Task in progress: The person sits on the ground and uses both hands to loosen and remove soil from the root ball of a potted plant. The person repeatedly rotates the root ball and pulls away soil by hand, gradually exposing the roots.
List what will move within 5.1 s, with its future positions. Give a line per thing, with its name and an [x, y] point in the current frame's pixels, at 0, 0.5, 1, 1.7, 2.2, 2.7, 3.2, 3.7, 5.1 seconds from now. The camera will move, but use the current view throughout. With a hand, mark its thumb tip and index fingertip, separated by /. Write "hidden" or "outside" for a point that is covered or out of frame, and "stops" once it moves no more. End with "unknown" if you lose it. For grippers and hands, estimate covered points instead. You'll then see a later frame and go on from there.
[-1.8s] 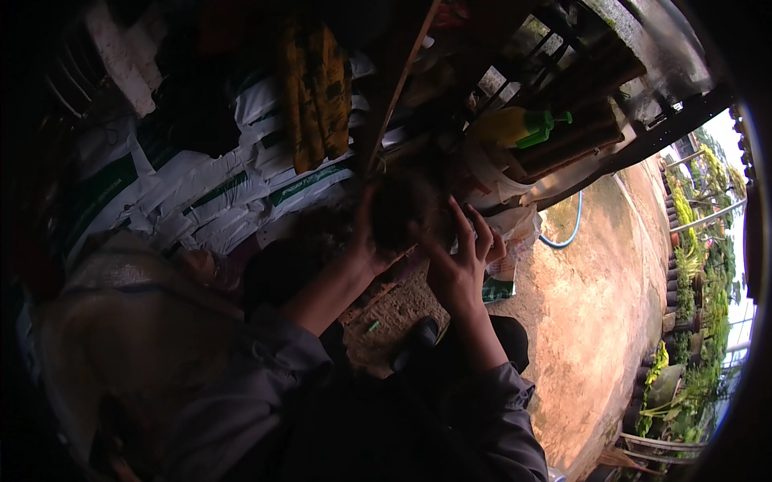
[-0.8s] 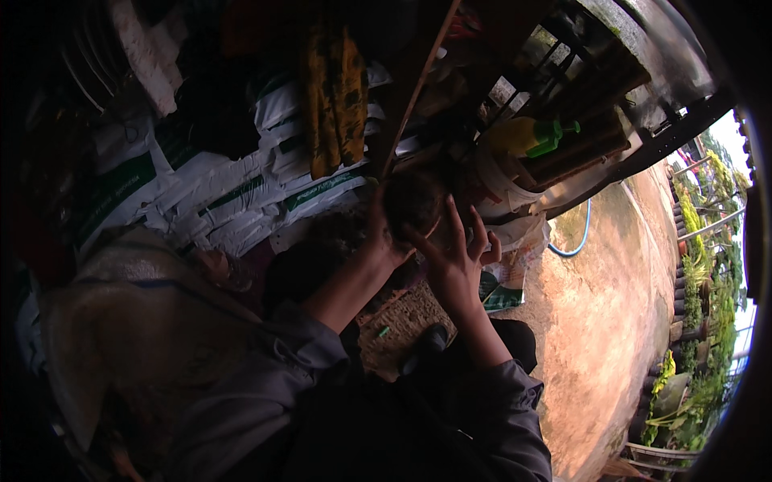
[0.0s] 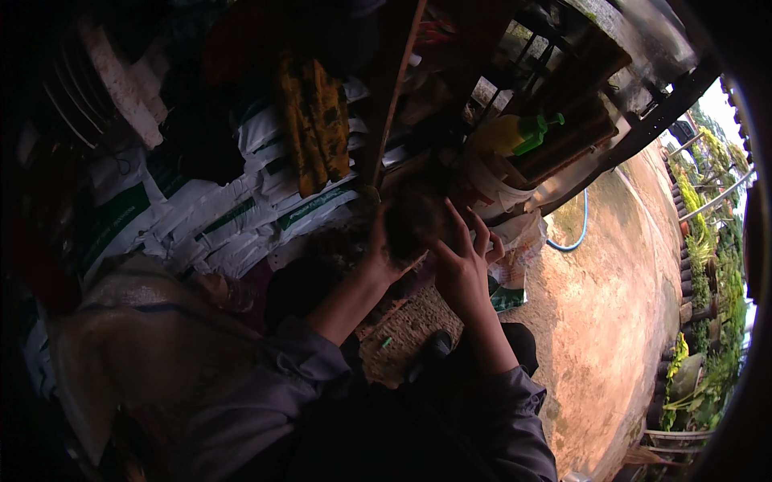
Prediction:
left hand: [393, 195]/[421, 197] [394, 198]/[420, 200] [401, 201]/[428, 206] [408, 207]/[427, 215] [410, 207]/[432, 215] [406, 205]/[431, 212] [392, 196]/[420, 197] [385, 191]/[413, 190] [393, 201]/[421, 204]
right hand: [441, 258]/[426, 234] [447, 260]/[436, 230] [445, 262]/[430, 238] [441, 261]/[422, 244] [452, 262]/[433, 239] [453, 262]/[439, 230] [444, 262]/[433, 243] [442, 262]/[430, 233] [430, 274]/[409, 256]

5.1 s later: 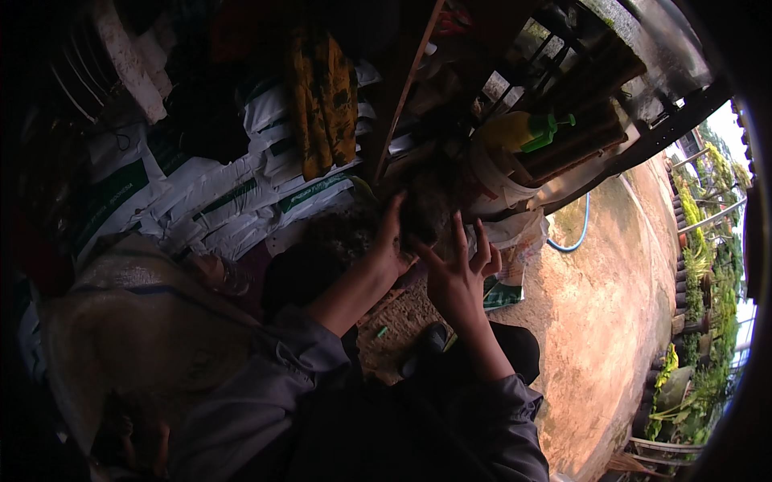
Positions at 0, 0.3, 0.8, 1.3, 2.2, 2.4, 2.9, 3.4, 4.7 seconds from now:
snake plant with round brown root ball: [425, 211] [425, 214] [421, 213] [412, 213] [415, 212] [409, 205] [406, 200] stops
left hand: [402, 190]/[429, 195] [404, 191]/[429, 194] [398, 187]/[424, 189] [390, 179]/[420, 181] [393, 182]/[424, 183] [387, 178]/[417, 179] [386, 172]/[413, 170] [381, 173]/[412, 170] [390, 167]/[419, 168]
right hand: [435, 267]/[415, 247] [433, 264]/[413, 247] [448, 256]/[432, 247] [423, 256]/[437, 236] [434, 239]/[435, 231] [424, 242]/[424, 224] [428, 242]/[427, 217] [419, 244]/[421, 214] [427, 226]/[434, 192]

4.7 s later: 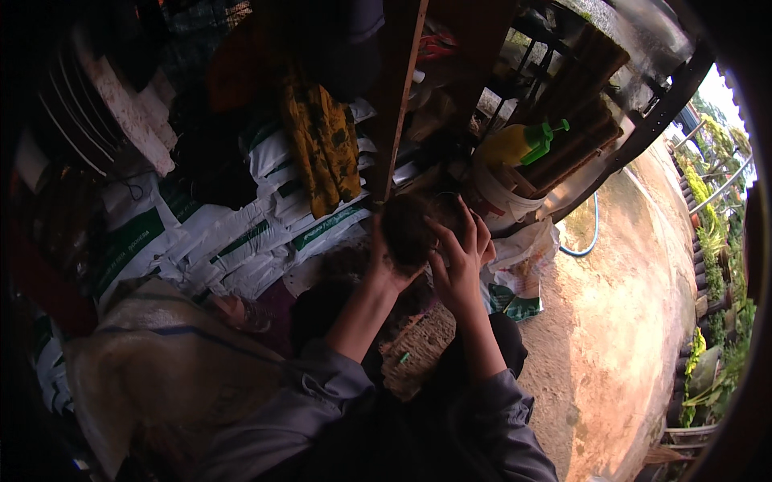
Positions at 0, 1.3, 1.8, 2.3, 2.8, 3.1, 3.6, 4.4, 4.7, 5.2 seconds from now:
snake plant with round brown root ball: [409, 229] [425, 250] [423, 242] [419, 239] [425, 238] [433, 238] [429, 260] [424, 304] [402, 258] [393, 241]
left hand: [392, 202]/[419, 199] [411, 220]/[440, 221] [405, 214]/[435, 212] [395, 212]/[425, 208] [405, 212]/[440, 208] [408, 216]/[435, 217] [420, 238]/[427, 235] [426, 329]/[418, 264] [402, 272]/[392, 224] [379, 216]/[395, 214]
right hand: [432, 255]/[436, 221] [438, 275]/[455, 231] [435, 270]/[473, 222] [426, 268]/[460, 216] [430, 266]/[485, 206] [457, 270]/[486, 218] [456, 293]/[440, 275] [458, 276]/[467, 251] [449, 281]/[456, 259] [428, 273]/[426, 261]

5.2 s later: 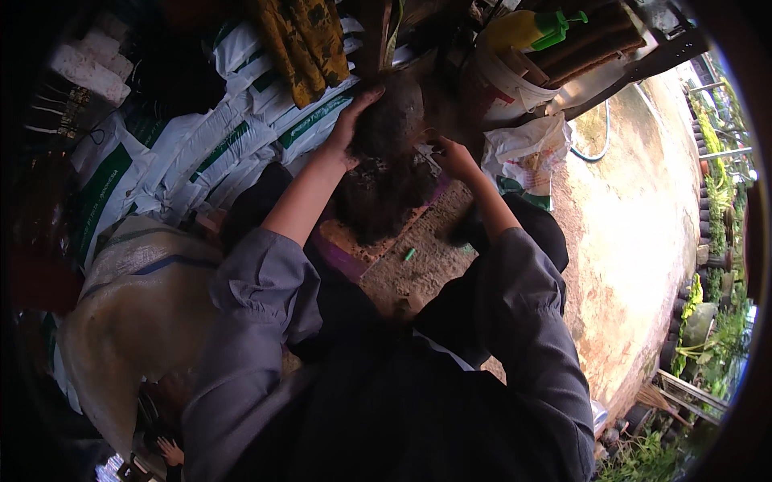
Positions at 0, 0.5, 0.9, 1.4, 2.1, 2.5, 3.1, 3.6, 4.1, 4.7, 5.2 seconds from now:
snake plant with round brown root ball: [390, 117] [350, 102] [355, 104] [376, 109] [400, 107] [409, 108] [422, 96] [396, 95] [393, 111] [415, 116] [411, 117]
left hand: [371, 88]/[390, 88] [366, 124]/[337, 72] [371, 127]/[344, 76] [389, 133]/[368, 79] [411, 132]/[391, 77] [419, 133]/[403, 79] [438, 129]/[414, 65] [411, 126]/[385, 66] [402, 138]/[385, 79] [422, 143]/[409, 84] [421, 144]/[401, 86]
right hand: [433, 162]/[430, 149] [418, 199]/[433, 189] [417, 201]/[430, 200] [414, 205]/[427, 200] [419, 203]/[422, 198] [411, 206]/[418, 207] [414, 192]/[414, 184] [419, 216]/[428, 203] [425, 196]/[438, 195] [419, 191]/[426, 190] [420, 193]/[422, 191]

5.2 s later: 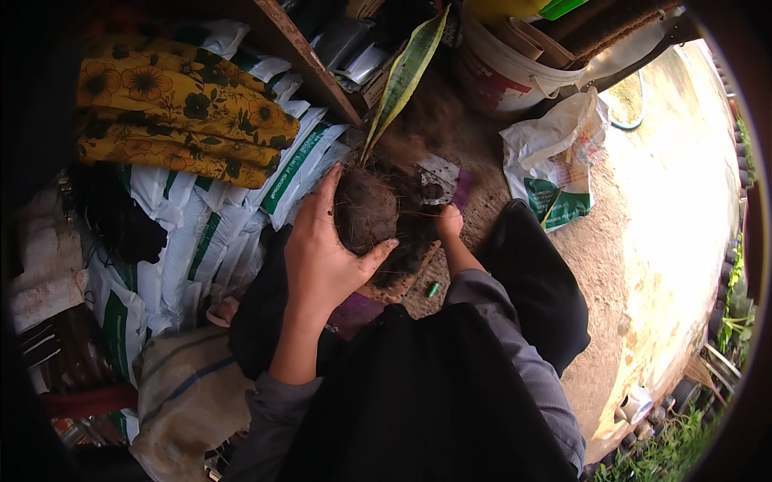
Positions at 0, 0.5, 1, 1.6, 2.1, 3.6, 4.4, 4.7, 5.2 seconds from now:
snake plant with round brown root ball: [365, 211] [357, 210] [365, 205] [362, 211] [362, 210] [306, 199] [361, 216] [364, 234] [378, 253]
left hand: [389, 242]/[337, 167] [380, 241]/[328, 165] [388, 238]/[340, 159] [392, 244]/[331, 168] [378, 243]/[316, 168] [329, 222]/[285, 152] [390, 253]/[308, 179] [403, 267]/[330, 177] [418, 292]/[340, 191]
right hand: [436, 211]/[438, 206] [429, 211]/[438, 200] [445, 209]/[452, 206] [434, 190]/[436, 178] [440, 202]/[429, 192] [399, 189]/[385, 170] [416, 204]/[400, 176] [405, 231]/[381, 202] [417, 298]/[415, 240]

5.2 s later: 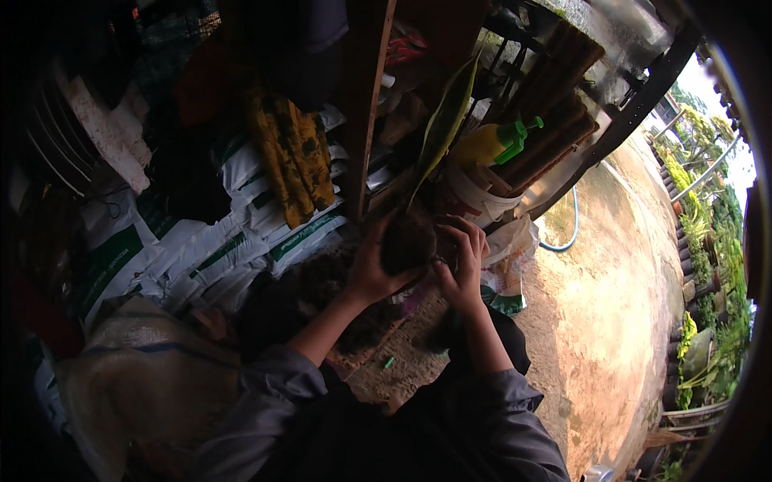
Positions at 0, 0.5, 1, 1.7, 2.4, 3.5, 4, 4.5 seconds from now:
snake plant with round brown root ball: [408, 241] [406, 240] [411, 247] [410, 241] [407, 242] [379, 206] [370, 197] [350, 192]
left hand: [421, 270]/[397, 210] [419, 269]/[392, 208] [421, 274]/[399, 216] [419, 269]/[396, 212] [415, 268]/[395, 213] [397, 225]/[368, 182] [391, 220]/[359, 175] [374, 214]/[333, 163]
right hand: [424, 265]/[427, 234] [414, 274]/[427, 230] [416, 273]/[427, 236] [418, 273]/[426, 239] [414, 269]/[423, 231] [468, 220]/[456, 208] [395, 295]/[398, 280] [386, 314]/[392, 304]

